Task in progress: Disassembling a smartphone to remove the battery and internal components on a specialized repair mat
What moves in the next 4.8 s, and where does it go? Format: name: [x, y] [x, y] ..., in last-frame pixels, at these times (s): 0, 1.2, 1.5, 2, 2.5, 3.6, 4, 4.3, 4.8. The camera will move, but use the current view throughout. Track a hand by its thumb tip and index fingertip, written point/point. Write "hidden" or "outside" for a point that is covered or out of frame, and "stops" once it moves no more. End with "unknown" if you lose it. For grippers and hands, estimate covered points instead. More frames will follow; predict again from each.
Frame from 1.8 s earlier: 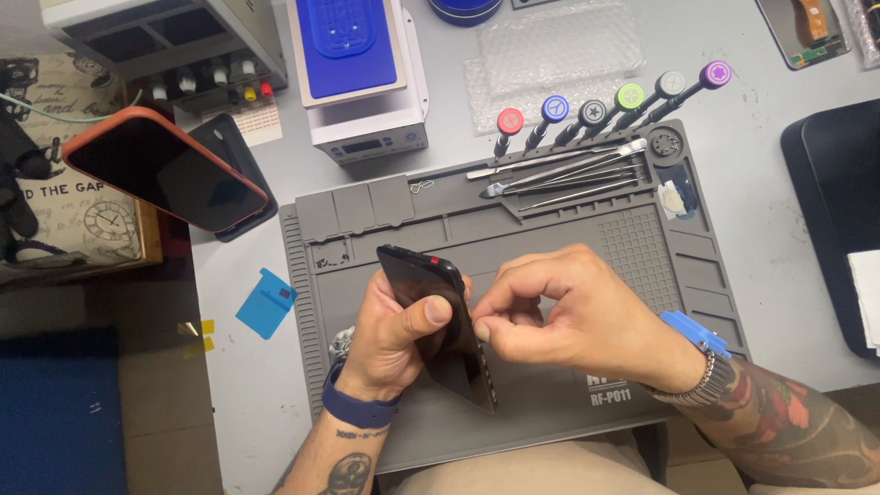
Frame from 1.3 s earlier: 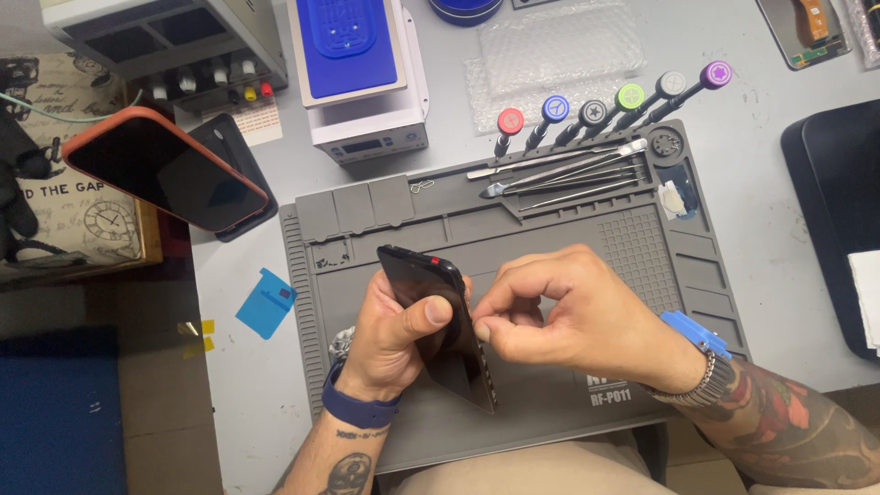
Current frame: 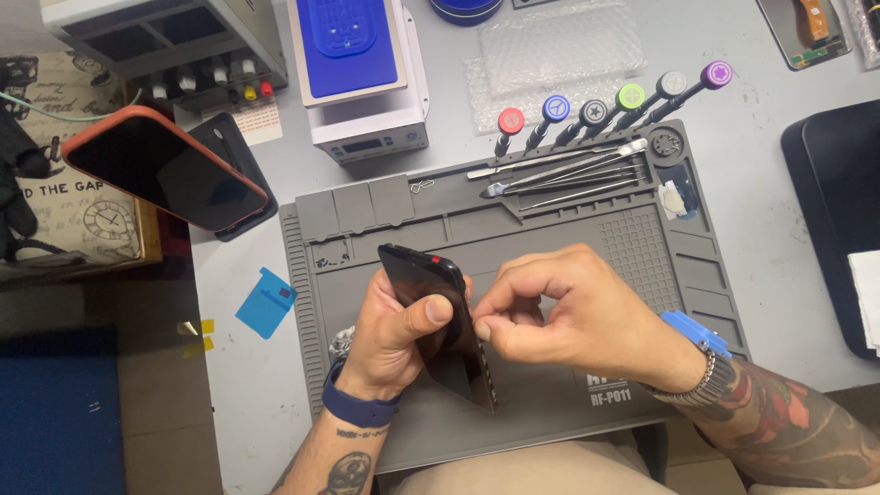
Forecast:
black smartphone body: [440, 323] [441, 324] [441, 324] [442, 324] [442, 324] [442, 325] [442, 325] [443, 327] [431, 292]
black phone display panel: [437, 330] [438, 331] [438, 331] [439, 330] [439, 331] [439, 330] [439, 330] [440, 332] [431, 292]
left hand: [447, 304]/[448, 302] [448, 305]/[449, 303] [447, 307]/[447, 302] [446, 306]/[454, 295] [447, 308]/[453, 298] [447, 308]/[455, 297] [447, 308]/[454, 295] [446, 310]/[455, 296] [433, 251]/[433, 223]
right hand: [480, 328]/[479, 332] [480, 330]/[481, 333] [481, 329]/[480, 333] [483, 329]/[485, 334] [480, 330]/[487, 337] [481, 330]/[480, 334] [483, 330]/[482, 334] [483, 332]/[482, 337] [495, 311]/[490, 309]

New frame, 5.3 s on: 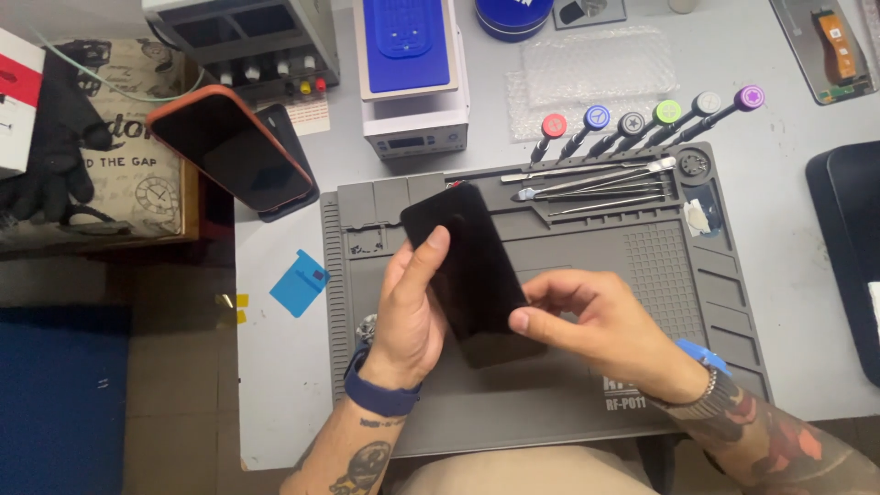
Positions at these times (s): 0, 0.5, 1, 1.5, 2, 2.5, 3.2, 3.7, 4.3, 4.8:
black smartphone body: [473, 275] [474, 270] [507, 308] [484, 279] [463, 320] [456, 323] [475, 348] [460, 341] [429, 328] [400, 309]
yellow-edged phone battery: hidden hidden hidden hidden [473, 348] [466, 347] [477, 369] [463, 363] [438, 350] [417, 323]
metal spudger: [595, 180] [595, 180] [595, 180] [595, 180] [595, 180] [595, 180] [595, 180] [595, 180] [604, 230] [614, 288]
black phone display panel: [473, 275] [471, 270] [516, 308] [476, 275] hidden hidden hidden hidden hidden hidden
left hand: [440, 229]/[460, 214] [511, 305]/[450, 222] [475, 384]/[459, 215] [517, 316]/[437, 208] [458, 305]/[500, 254] [441, 279]/[496, 291] [483, 299]/[512, 334] [455, 303]/[495, 296] [396, 274]/[467, 263] [357, 262]/[419, 236]
right hand: [514, 323]/[507, 310] [514, 324]/[517, 313] [542, 330]/[503, 339] [502, 392]/[514, 282] [498, 366]/[480, 359] [481, 293]/[514, 298] [514, 316]/[517, 344] [557, 252]/[572, 232] [618, 196]/[574, 168] [562, 306]/[549, 295]

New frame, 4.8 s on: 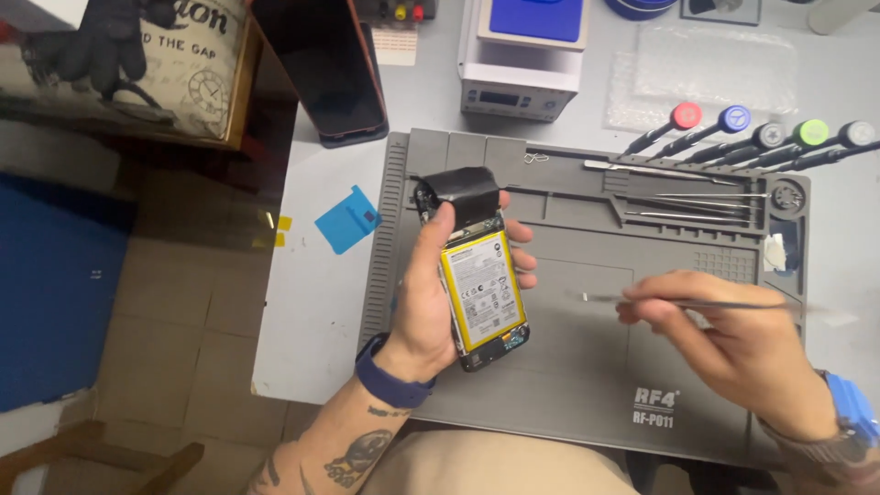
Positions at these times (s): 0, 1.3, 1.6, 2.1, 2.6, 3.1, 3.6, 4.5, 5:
black smartphone body: [473, 271] [492, 279] [480, 274] [479, 272] [491, 276] [453, 268] [477, 291] [519, 317] [523, 323]
yellow-edged phone battery: [484, 290] [458, 316] [460, 295] [492, 281] [576, 258] [660, 291] [672, 293] stops
metal spudger: [708, 304] [606, 353] [583, 415] [663, 405] [635, 356] [664, 374] [711, 199] [685, 194] [685, 194]
left hand: [444, 211]/[509, 200] [467, 214]/[531, 223] [432, 203]/[505, 207] [451, 218]/[487, 198] [462, 234]/[489, 199] [412, 221]/[469, 193] [412, 229]/[518, 216] [499, 266]/[565, 277] [507, 270]/[534, 314]
right hand: [647, 309]/[631, 294] [554, 369]/[544, 355] [567, 424]/[556, 392] [647, 405]/[627, 374] [608, 292]/[606, 301] [651, 357]/[659, 325] [693, 198]/[693, 196] [527, 300]/[552, 321] [546, 314]/[550, 327]

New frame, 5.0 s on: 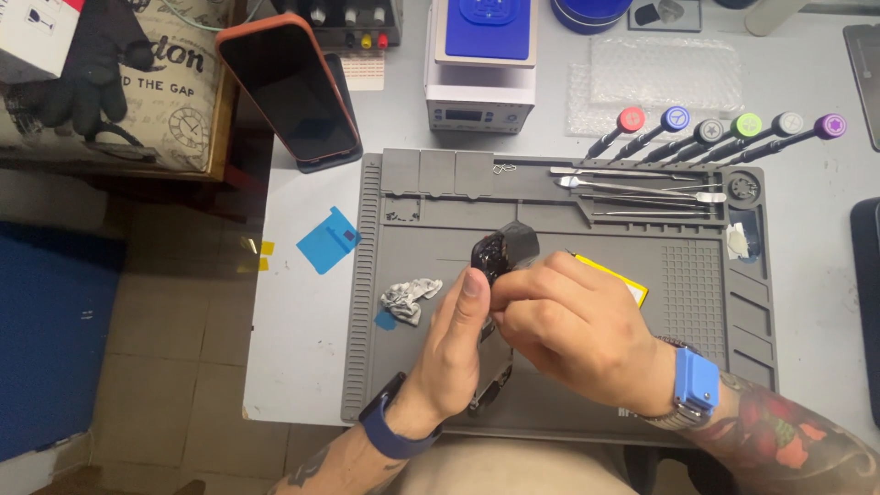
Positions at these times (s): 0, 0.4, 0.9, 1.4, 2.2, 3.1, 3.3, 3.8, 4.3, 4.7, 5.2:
black smartphone body: [492, 323] [494, 326] [493, 323] [494, 328] [478, 320] [428, 289] [431, 291] [434, 290] [437, 293] [443, 299] [459, 268]
left hand: [471, 273]/[504, 315] [473, 275]/[525, 307] [461, 275]/[532, 246] [464, 281]/[532, 247] [439, 269]/[518, 243] [353, 237]/[472, 247] [360, 237]/[461, 236] [366, 238]/[457, 233] [357, 235]/[462, 216] [357, 236]/[466, 218] [442, 266]/[447, 205]
right hand: [510, 312]/[515, 324] [508, 318]/[512, 327] [501, 319]/[501, 307] [508, 333]/[506, 313] [499, 355]/[504, 335] [494, 363]/[484, 341] [499, 364]/[483, 341] [489, 363]/[481, 340] [501, 350]/[497, 332] [513, 338]/[518, 328] [494, 344]/[489, 315]

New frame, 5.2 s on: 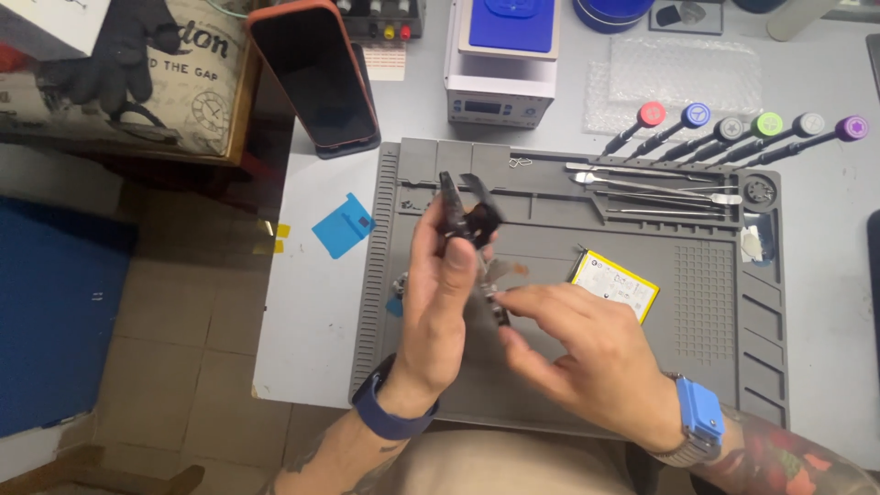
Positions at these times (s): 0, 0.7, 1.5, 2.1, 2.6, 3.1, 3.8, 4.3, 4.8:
black smartphone body: [474, 254] [500, 300] [526, 273] [529, 270] [526, 269] [525, 268] [532, 278] [522, 271] [527, 271]
left hand: [460, 248]/[464, 193] [417, 228]/[483, 164] [501, 299]/[513, 199] [512, 302]/[521, 198] [520, 310]/[527, 204] [519, 310]/[529, 208] [522, 320]/[530, 214] [512, 311]/[521, 211] [525, 311]/[532, 214]
right hand: [505, 332]/[502, 302] [556, 336]/[538, 327] [599, 317]/[624, 308] [607, 326]/[622, 336] [602, 323]/[602, 298] [588, 331]/[591, 291] [587, 345]/[605, 307] [589, 349]/[596, 307] [596, 361]/[597, 303]

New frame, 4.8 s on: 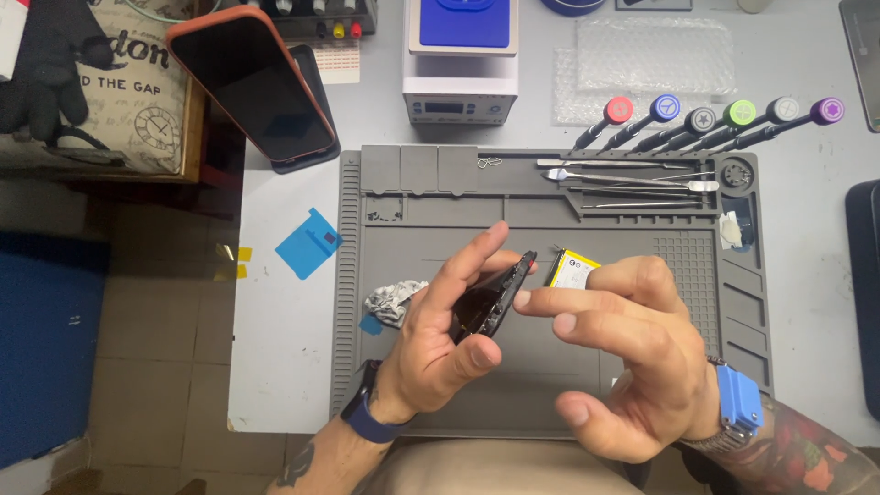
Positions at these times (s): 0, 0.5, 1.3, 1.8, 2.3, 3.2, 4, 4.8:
black smartphone body: [492, 298] [502, 307] [503, 304] [494, 299] [498, 302] [504, 310] [475, 302] [452, 314]
black phone display panel: hidden hidden hidden hidden hidden hidden [508, 306] [529, 329]
left hand: [488, 350]/[497, 231] [492, 356]/[500, 234] [495, 353]/[501, 245] [483, 341]/[493, 241] [492, 346]/[498, 245] [504, 354]/[506, 250] [485, 368]/[484, 238] [491, 420]/[467, 230]
right hand: [569, 393]/[568, 331] [569, 402]/[589, 347] [581, 458]/[593, 397] [557, 472]/[575, 403] [569, 491]/[591, 404] outside/[567, 393] [574, 422]/[619, 319] [499, 401]/[548, 273]

